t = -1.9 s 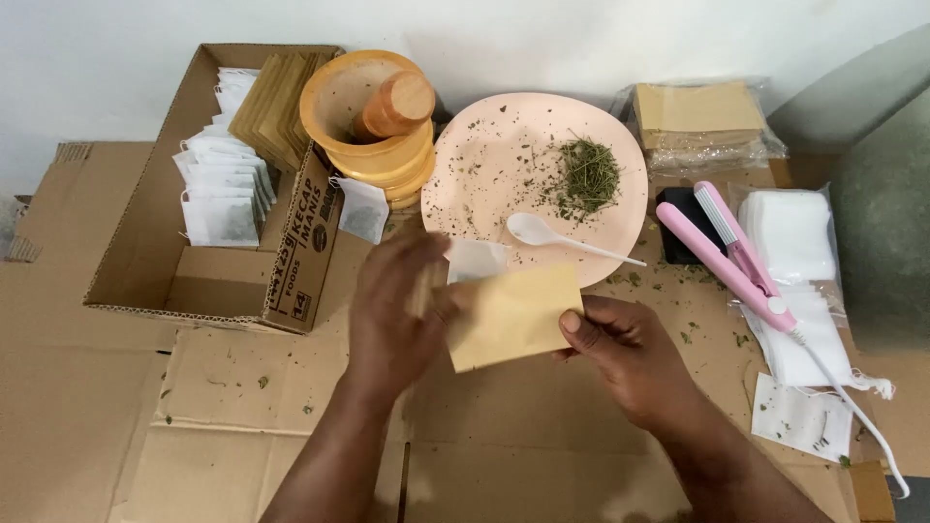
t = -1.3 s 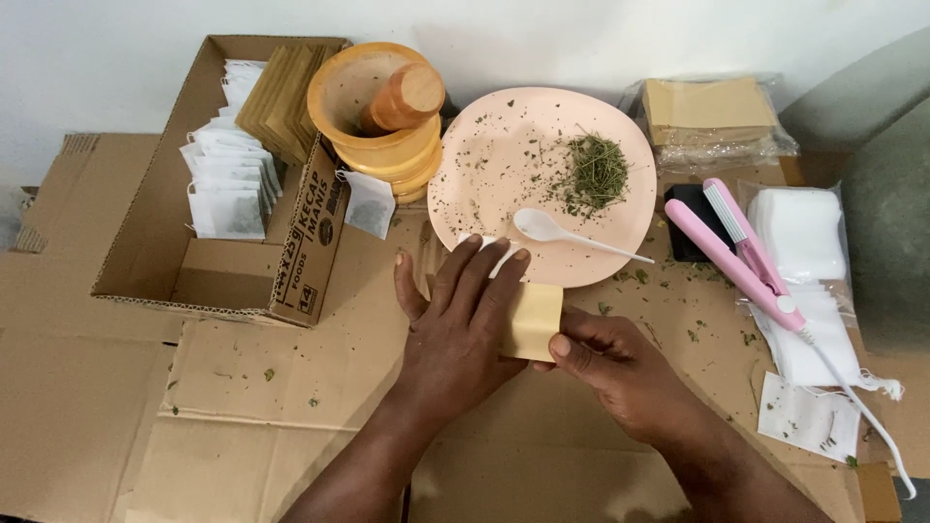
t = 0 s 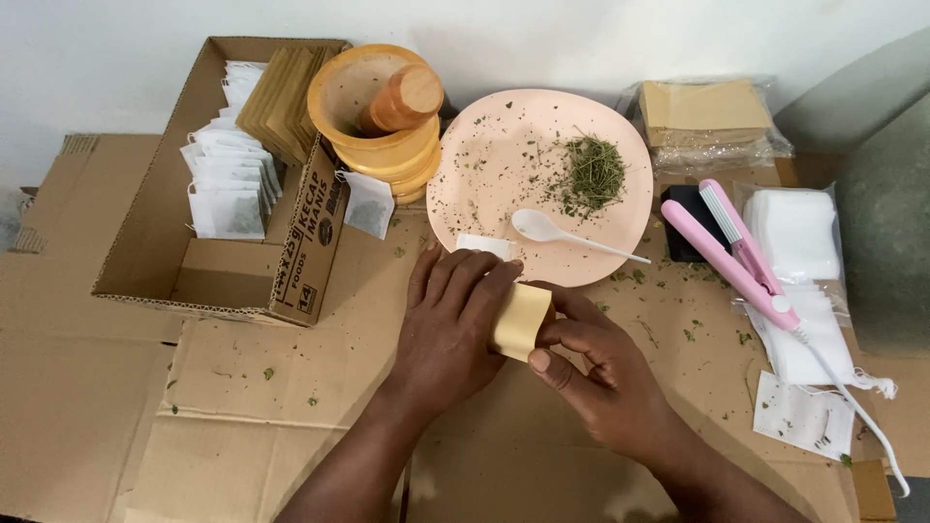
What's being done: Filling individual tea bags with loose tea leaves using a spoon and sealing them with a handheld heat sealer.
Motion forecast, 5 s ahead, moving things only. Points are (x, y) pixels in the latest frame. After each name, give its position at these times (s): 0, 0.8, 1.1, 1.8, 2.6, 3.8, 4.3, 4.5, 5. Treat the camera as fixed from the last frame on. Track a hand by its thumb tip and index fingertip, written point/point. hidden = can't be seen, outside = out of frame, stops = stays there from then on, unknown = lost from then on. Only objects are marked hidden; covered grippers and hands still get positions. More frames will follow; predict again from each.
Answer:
tan kraft paper sachet: (517, 320) (428, 263) (424, 258) (468, 275) (487, 284) (496, 290) (499, 293) (500, 294) (510, 303)
filled white tea bag: (482, 248) (482, 248) (482, 248) (553, 278) (559, 286) (558, 289) (552, 292) (553, 295) (552, 302)
left hand: (508, 325)/(513, 266) (436, 288)/(417, 216) (438, 284)/(415, 214) (465, 306)/(460, 233) (476, 316)/(480, 241) (474, 315)/(483, 243) (479, 315)/(488, 246) (477, 318)/(488, 248) (489, 326)/(502, 254)
right hand: (532, 352)/(519, 355) (545, 279)/(542, 254) (489, 256)/(486, 215) (587, 248)/(580, 246) (577, 263)/(577, 260) (557, 266)/(560, 266) (543, 296)/(551, 289) (559, 298)/(570, 287) (539, 310)/(555, 301)

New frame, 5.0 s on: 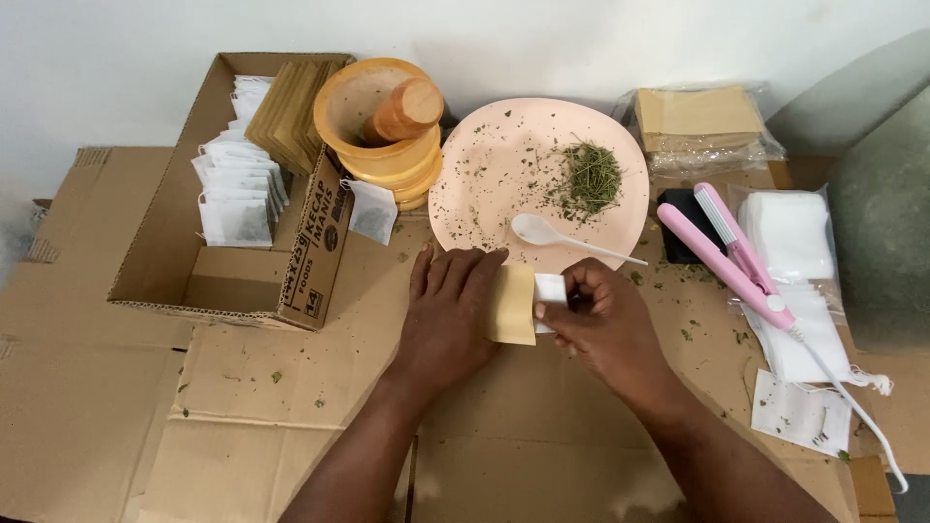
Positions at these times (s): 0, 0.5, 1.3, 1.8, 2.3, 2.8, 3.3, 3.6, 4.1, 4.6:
tan kraft paper sachet: (510, 304) (511, 306) (520, 314) (527, 323) (501, 324) (502, 345) (503, 330) (508, 324) (512, 301) (523, 297)
left hand: (489, 327)/(501, 257) (497, 328)/(500, 257) (492, 331)/(516, 261) (495, 339)/(526, 274) (489, 363)/(519, 270) (488, 386)/(535, 292) (488, 344)/(531, 298) (508, 335)/(538, 297) (495, 316)/(488, 275) (484, 293)/(482, 261)
right hand: (537, 309)/(553, 301) (541, 305)/(555, 297) (535, 316)/(551, 296) (517, 328)/(538, 300) (532, 333)/(526, 312) (525, 348)/(512, 351) (534, 332)/(543, 338) (528, 336)/(540, 338) (553, 317)/(539, 313) (546, 336)/(528, 298)

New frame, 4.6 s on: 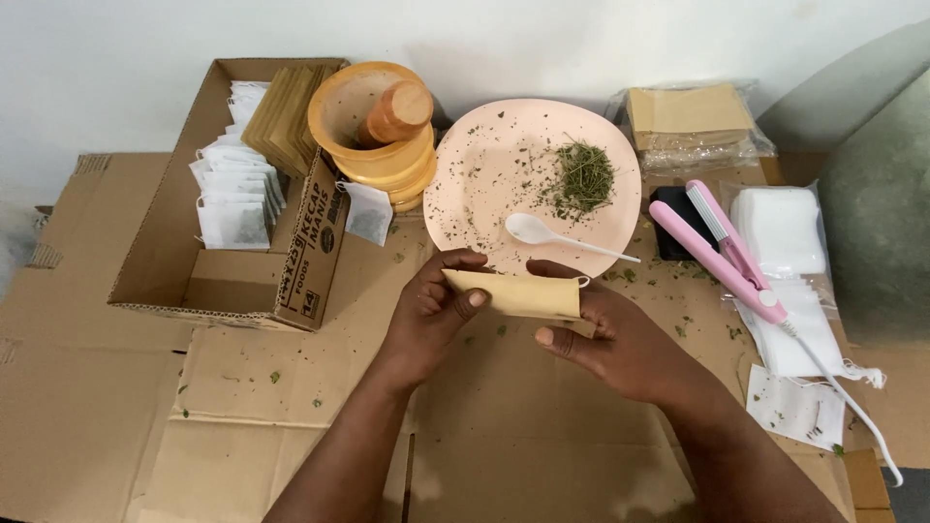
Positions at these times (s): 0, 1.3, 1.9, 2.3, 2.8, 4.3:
tan kraft paper sachet: (514, 295) (511, 295) (515, 299) (515, 298) (499, 289) (505, 315)
left hand: (476, 292)/(475, 260) (480, 289)/(469, 269) (494, 299)/(493, 285) (487, 292)/(491, 274) (472, 280)/(476, 268) (484, 315)/(510, 288)
right hand: (537, 333)/(519, 296) (530, 325)/(500, 289) (537, 316)/(515, 271) (532, 327)/(530, 264) (536, 323)/(528, 304) (561, 321)/(548, 304)

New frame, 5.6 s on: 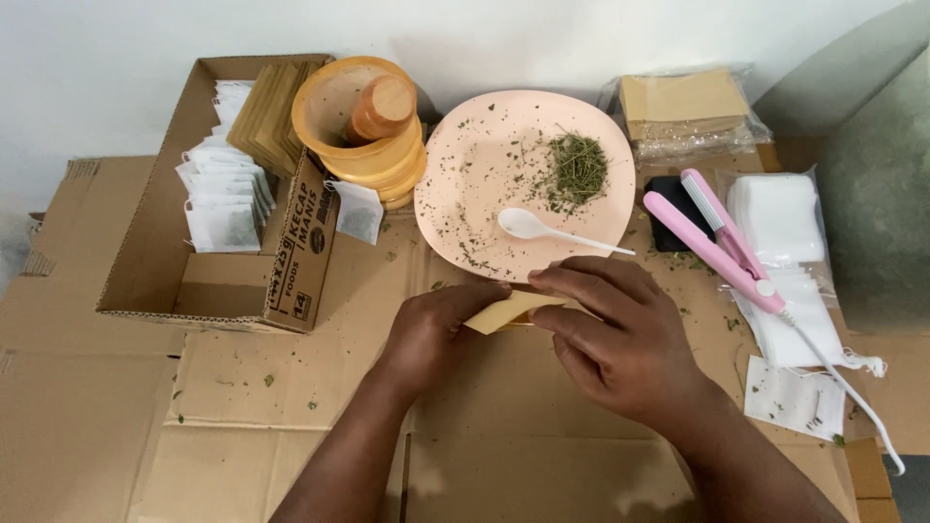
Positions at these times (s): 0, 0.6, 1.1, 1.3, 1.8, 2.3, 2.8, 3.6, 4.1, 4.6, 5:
right hand: (554, 313)/(538, 318) (551, 337)/(516, 331) (541, 313)/(535, 313) (531, 324)/(531, 320) (516, 338)/(532, 332) (514, 335)/(520, 329) (513, 331)/(533, 328) (532, 320)/(529, 318) (547, 312)/(539, 304) (540, 322)/(527, 312) (538, 324)/(531, 319)

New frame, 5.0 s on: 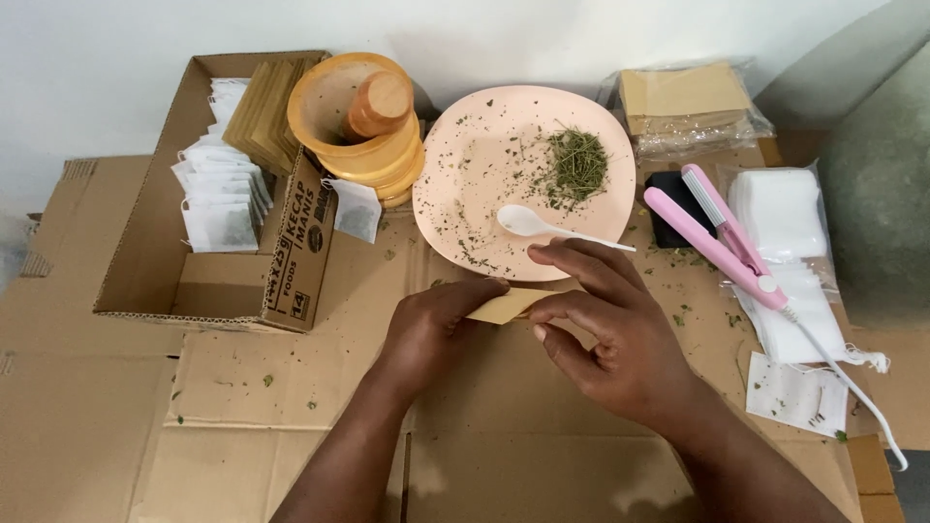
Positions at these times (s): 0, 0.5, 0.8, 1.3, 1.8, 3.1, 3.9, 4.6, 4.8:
tan kraft paper sachet: (506, 305) (505, 300) (508, 304) (506, 312) (504, 306) (497, 329) (494, 355) (496, 346) (493, 347)
left hand: (475, 324)/(501, 284) (484, 318)/(502, 286) (476, 317)/(505, 287) (489, 316)/(510, 288) (483, 323)/(505, 288) (512, 343)/(527, 300) (512, 361)/(537, 315) (505, 362)/(544, 303) (495, 365)/(549, 302)
right hand: (538, 322)/(531, 318) (528, 318)/(528, 300) (526, 328)/(526, 316) (521, 323)/(535, 324) (525, 318)/(528, 320) (536, 330)/(523, 325) (525, 346)/(521, 340) (550, 360)/(506, 356) (539, 359)/(508, 354)

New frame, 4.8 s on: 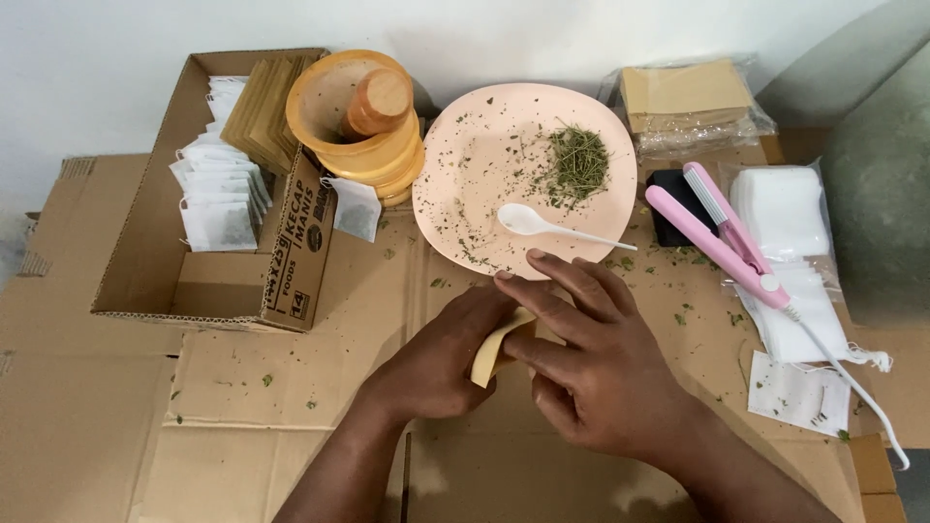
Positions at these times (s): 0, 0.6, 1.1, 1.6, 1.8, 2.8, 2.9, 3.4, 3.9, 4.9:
tan kraft paper sachet: (494, 347) (499, 345) (495, 341) (495, 336) (497, 329) (493, 348) (494, 331) (494, 337) (499, 324) (494, 287)
left hand: (496, 365)/(551, 301) (509, 352)/(531, 297) (510, 339)/(537, 286) (489, 327)/(524, 297) (483, 324)/(513, 297) (496, 327)/(496, 311) (492, 306)/(492, 301) (512, 302)/(510, 308) (487, 294)/(493, 299) (477, 285)/(473, 279)
right hand: (540, 359)/(509, 354) (515, 351)/(520, 356) (509, 345)/(511, 350) (511, 338)/(510, 341) (512, 338)/(518, 340) (541, 316)/(521, 320) (557, 298)/(530, 284) (531, 309)/(530, 268) (543, 290)/(549, 269) (548, 270)/(564, 253)

